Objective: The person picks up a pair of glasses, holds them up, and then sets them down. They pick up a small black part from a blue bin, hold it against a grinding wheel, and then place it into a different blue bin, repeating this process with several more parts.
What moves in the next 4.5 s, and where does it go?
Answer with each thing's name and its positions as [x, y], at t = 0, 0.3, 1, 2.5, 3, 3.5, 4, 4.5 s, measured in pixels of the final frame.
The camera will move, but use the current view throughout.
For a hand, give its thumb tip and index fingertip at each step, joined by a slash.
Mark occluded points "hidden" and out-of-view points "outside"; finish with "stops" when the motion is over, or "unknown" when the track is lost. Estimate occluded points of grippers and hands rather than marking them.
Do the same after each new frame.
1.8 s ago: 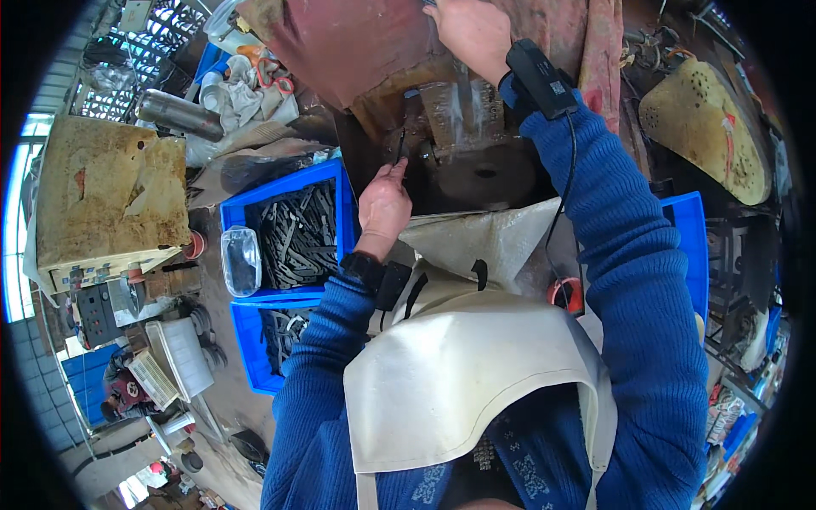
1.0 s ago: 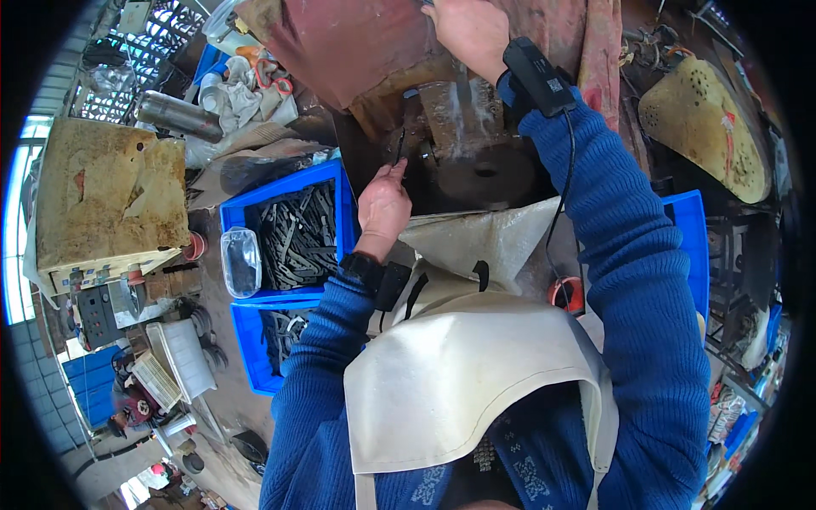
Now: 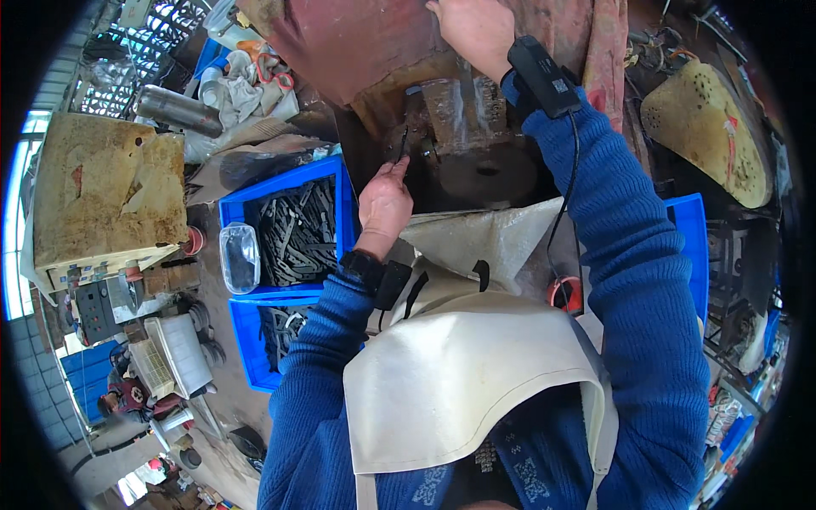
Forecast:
bunch of black metal blades: hidden hidden hidden hidden hidden [442, 1] [503, 269] [528, 257]
metal clamp jig with lever handle: [465, 103] [466, 103] [466, 104] hidden [464, 110] [470, 116] [496, 187] [497, 181]

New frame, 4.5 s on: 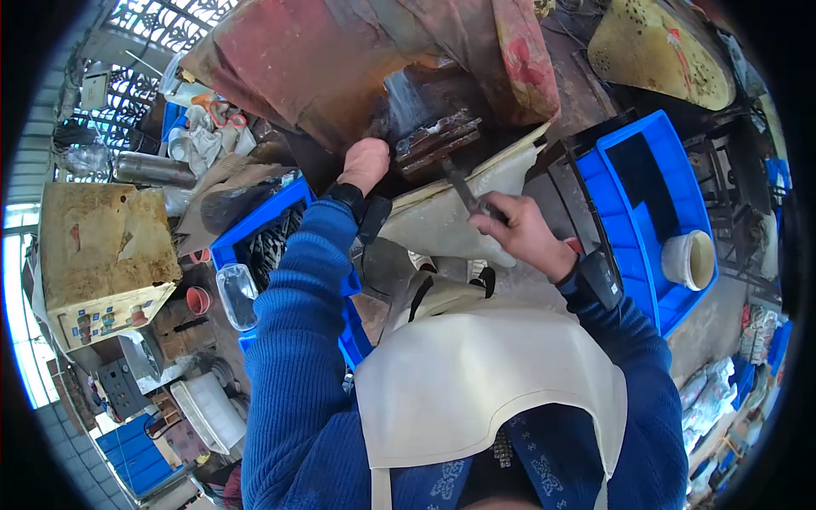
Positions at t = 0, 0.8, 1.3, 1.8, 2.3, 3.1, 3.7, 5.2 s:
bunch of black metal blades: [493, 213] [460, 118] [481, 123] [491, 227] [475, 240] [375, 10] outside [518, 97]
metal clamp jig with lever handle: [441, 150] [438, 156] [438, 156] [442, 152] [441, 151] [403, 95] [399, 89] [403, 96]
left hand: [384, 157]/[381, 158] [377, 152]/[373, 160] [393, 174]/[411, 142] [382, 148]/[397, 133] [387, 150]/[407, 135] [364, 172]/[364, 162] [367, 173]/[368, 168] [288, 240]/[286, 235]
right hand: [475, 221]/[479, 206] [443, 117]/[440, 125] [469, 130]/[464, 139] [479, 243]/[479, 220] [488, 246]/[477, 227] [364, 26]/[372, 17] [366, 13]/[376, 5] [512, 103]/[520, 99]

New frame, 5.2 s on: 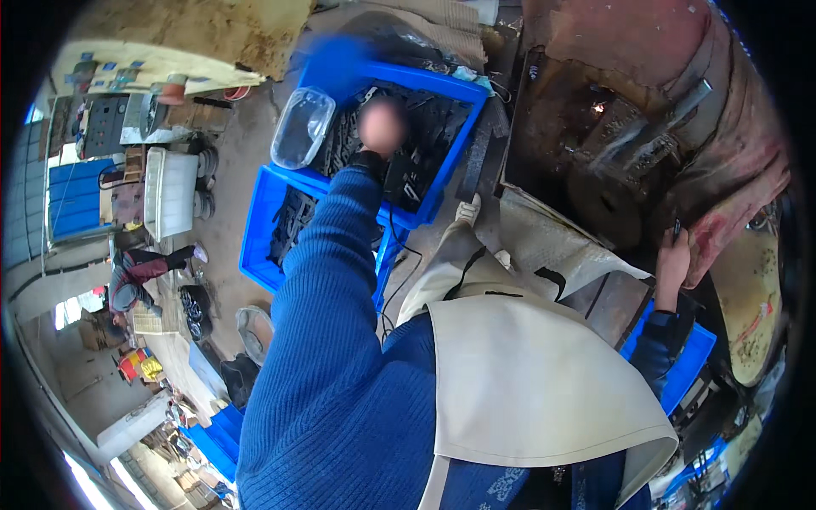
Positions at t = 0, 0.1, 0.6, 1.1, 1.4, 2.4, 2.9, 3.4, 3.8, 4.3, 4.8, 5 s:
bunch of black metal blades: [676, 231] [676, 234] [674, 235] [665, 217] [671, 218] [673, 211] [712, 187] [698, 65] [690, 62] [678, 50] [672, 46] [671, 46]
black metal blade: hidden hidden hidden [450, 103] [586, 131] [534, 96] [453, 106] [497, 119] [526, 130] [556, 143] stops
left hand: [397, 116]/[398, 109] [406, 111]/[406, 103] [412, 100]/[406, 99] [448, 96]/[459, 84] [558, 155]/[585, 134] [512, 146]/[534, 129] [452, 146]/[467, 138] [558, 169]/[566, 158] [551, 171]/[557, 162] [534, 165]/[547, 156] stops
right hand: [670, 230]/[675, 232] [670, 232]/[675, 234] [669, 234]/[674, 237] [658, 225]/[660, 225] [658, 226]/[657, 222] [659, 216]/[660, 217] [698, 183]/[700, 183] [691, 61]/[700, 63] [686, 65]/[694, 74] [678, 65]/[685, 76] [676, 66]/[680, 73] [679, 68]/[679, 73]

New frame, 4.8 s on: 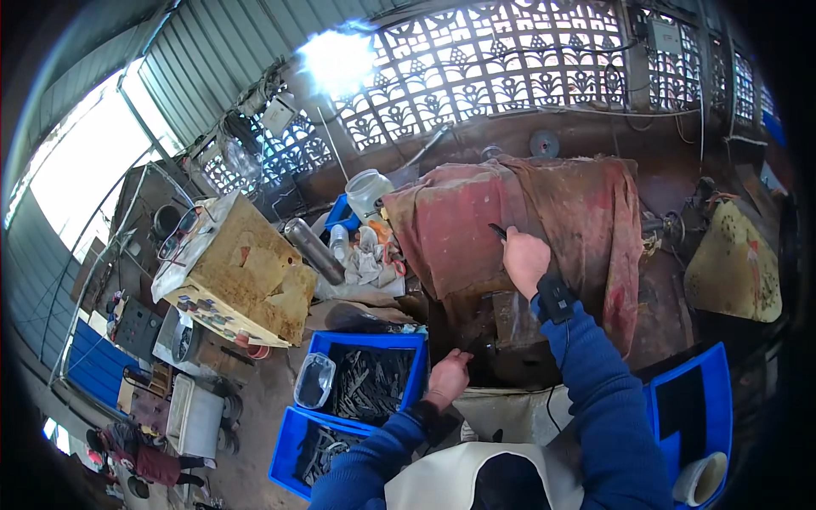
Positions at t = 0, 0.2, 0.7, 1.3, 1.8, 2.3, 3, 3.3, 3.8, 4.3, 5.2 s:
bunch of black metal blades: [498, 232] [498, 232] [498, 232] [497, 233] [496, 232] [492, 233] [487, 229] [489, 226] [493, 225] [515, 299] [523, 411]
metal clamp jig with lever handle: [518, 317] [517, 317] [518, 316] [517, 316] [517, 317] [513, 322] hidden hidden hidden hidden [531, 363]
left hand: [463, 366]/[471, 358] [463, 366]/[470, 358] [463, 366]/[470, 358] [463, 367]/[471, 359] [463, 367]/[470, 359] [460, 367]/[468, 359] [462, 362]/[470, 358] [464, 362]/[471, 359] [464, 362]/[471, 359] [457, 323]/[466, 314] [485, 335]/[481, 334]
right hand: [507, 241]/[514, 243] [509, 241]/[513, 243] [509, 241]/[512, 244] [509, 242]/[513, 244] [504, 243]/[512, 242] [505, 244]/[510, 246] [502, 237]/[505, 239] [505, 233]/[508, 238] [508, 225]/[509, 236] [513, 311]/[523, 307] [514, 417]/[524, 412]

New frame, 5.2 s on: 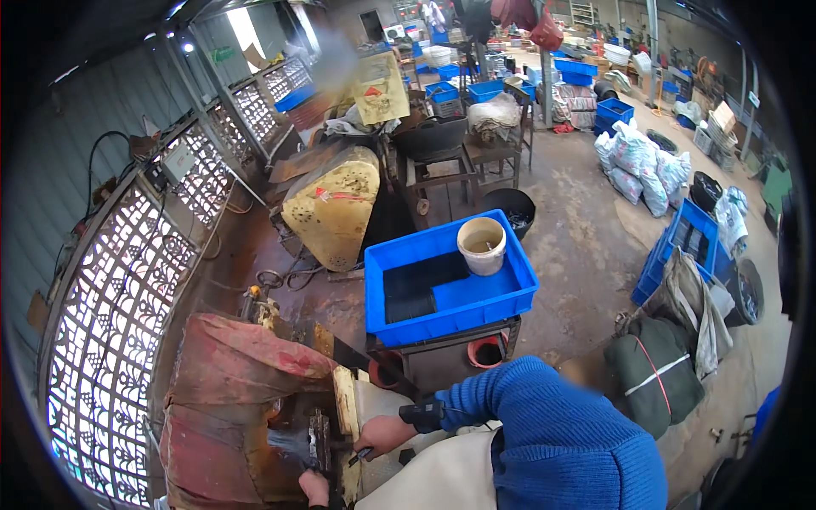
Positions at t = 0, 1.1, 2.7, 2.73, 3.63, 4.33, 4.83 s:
bunch of black metal blades: [365, 453] [302, 406] [269, 410] [259, 408] [214, 417] [321, 435] [342, 389]
metal clamp jig with lever handle: [324, 442] hidden [293, 454] [293, 454] [283, 441] [288, 434] [288, 434]
left hand: [317, 472]/[316, 475] [310, 463]/[289, 450] [342, 484]/[333, 479] [346, 483]/[337, 479] [348, 487]/[344, 486] [309, 444]/[317, 433] [332, 389]/[340, 380]
right hand: [370, 460]/[367, 451] [314, 422]/[315, 424] [273, 421]/[268, 414] [262, 419]/[258, 411] [221, 430]/[218, 415] [324, 439]/[321, 445] [357, 394]/[356, 396]

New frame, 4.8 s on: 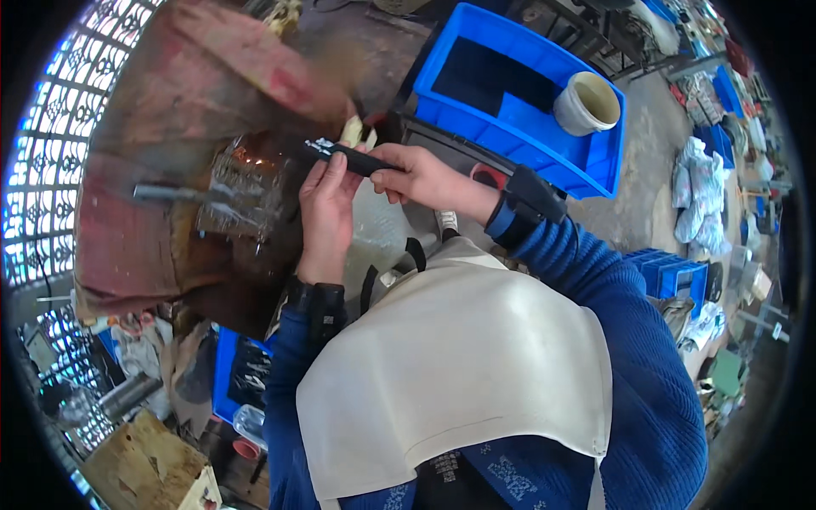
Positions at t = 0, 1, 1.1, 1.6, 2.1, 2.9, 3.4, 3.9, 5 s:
bunch of black metal blades: [353, 159] [526, 122] [519, 101] [504, 93] [507, 93] [578, 88] [576, 116] [535, 111] [493, 124]
black metal blade: hidden hidden hidden hidden [480, 85] [419, 107] [394, 141] [397, 140] [384, 171]
left hand: [338, 154]/[355, 144] [425, 102]/[428, 98] [453, 103]/[456, 102] [496, 95]/[497, 103] [483, 95]/[478, 95] [413, 98]/[419, 93] [389, 133]/[394, 127] [390, 133]/[396, 128] [378, 163]/[383, 157]
right hand: [373, 179]/[368, 178] [534, 128]/[537, 136] [532, 111]/[529, 118] [515, 111]/[516, 119] [505, 110]/[508, 122] [584, 100]/[576, 103] [584, 116]/[584, 119] [531, 117]/[535, 125] [491, 122]/[500, 124]

